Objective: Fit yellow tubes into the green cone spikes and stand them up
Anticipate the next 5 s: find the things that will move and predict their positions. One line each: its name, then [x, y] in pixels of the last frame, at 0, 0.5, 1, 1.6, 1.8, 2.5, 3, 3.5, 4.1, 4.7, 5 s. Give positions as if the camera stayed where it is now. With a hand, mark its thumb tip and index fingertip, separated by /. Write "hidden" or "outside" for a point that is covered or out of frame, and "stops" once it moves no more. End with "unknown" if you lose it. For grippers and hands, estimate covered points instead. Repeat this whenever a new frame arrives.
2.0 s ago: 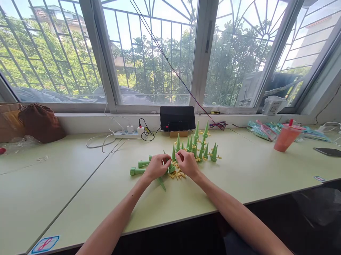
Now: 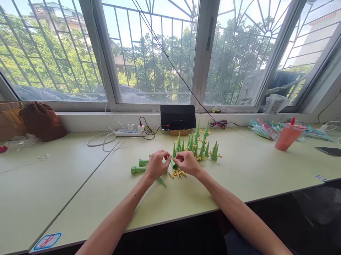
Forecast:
small yellow tube: hidden hidden [173, 172] [172, 167] [173, 156] [173, 154] [173, 155] [173, 154] [174, 153] [173, 152] [172, 151]
left hand: [171, 156]/[171, 160] [169, 155]/[170, 159] [170, 155]/[170, 160] [170, 154]/[169, 160] [171, 152]/[167, 161] [173, 155]/[171, 162] [173, 155]/[169, 163] [173, 155]/[168, 165] [174, 155]/[170, 165] [172, 153]/[171, 162] [172, 153]/[173, 153]
right hand: [174, 159]/[177, 164] [175, 169]/[176, 172] [173, 173]/[174, 173] [173, 167]/[175, 170] [173, 158]/[175, 161] [173, 155]/[175, 159] [173, 156]/[175, 158] [173, 156]/[174, 156] [173, 157]/[174, 156] [174, 154]/[171, 155] [176, 153]/[172, 154]

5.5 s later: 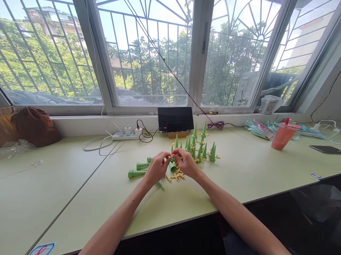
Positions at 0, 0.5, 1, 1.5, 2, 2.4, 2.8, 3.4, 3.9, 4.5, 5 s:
green cone spike: [173, 166] [173, 166] [172, 167] [171, 167] [171, 166] [171, 160] [170, 155] stops
small yellow tube: [172, 156] [175, 153] [176, 151] [176, 151] [176, 151] [177, 151] [179, 148] [176, 151] [175, 152] stops
left hand: [171, 157]/[173, 158] [172, 160]/[172, 161] [175, 171]/[174, 166] [175, 172]/[173, 168] [173, 171]/[174, 168] [172, 164]/[171, 165] [172, 161]/[171, 159] [174, 160]/[173, 158] [174, 160]/[174, 156] [173, 160]/[174, 151] [171, 157]/[172, 150]
right hand: [174, 155]/[172, 157] [176, 152]/[176, 154] [177, 151]/[176, 153] [177, 151]/[176, 153] [177, 151]/[176, 154] [178, 151]/[177, 152] [181, 148]/[179, 151] [181, 148]/[179, 151] [179, 150]/[178, 153] stops

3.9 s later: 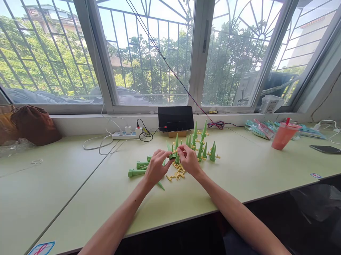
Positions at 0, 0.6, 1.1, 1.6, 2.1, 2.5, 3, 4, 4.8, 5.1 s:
left hand: [174, 160]/[174, 156] [174, 159]/[174, 150] [171, 156]/[173, 150] [171, 155]/[170, 149] [171, 154]/[169, 147] [171, 154]/[169, 149] [170, 155]/[169, 150] stops
right hand: [179, 149]/[178, 152] [178, 149]/[177, 152] [176, 150]/[177, 154] [175, 151]/[176, 154] [174, 153]/[174, 155] [173, 153]/[174, 156] [173, 154]/[173, 155] [174, 153]/[177, 159] [174, 154]/[174, 158] [174, 154]/[174, 157]

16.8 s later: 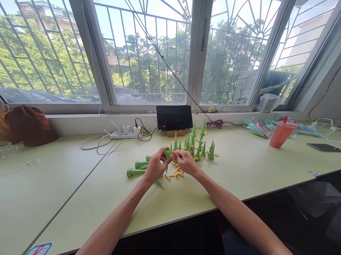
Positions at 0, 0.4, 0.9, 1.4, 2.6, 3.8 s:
left hand: [173, 157]/[170, 149] [172, 157]/[170, 148] [173, 156]/[170, 149] [173, 157]/[171, 149] [173, 156]/[171, 147] [170, 155]/[168, 157]
right hand: [173, 152]/[179, 160] [173, 152]/[177, 161] [173, 153]/[178, 160] [173, 152]/[179, 160] [173, 150]/[178, 160] [171, 154]/[172, 152]

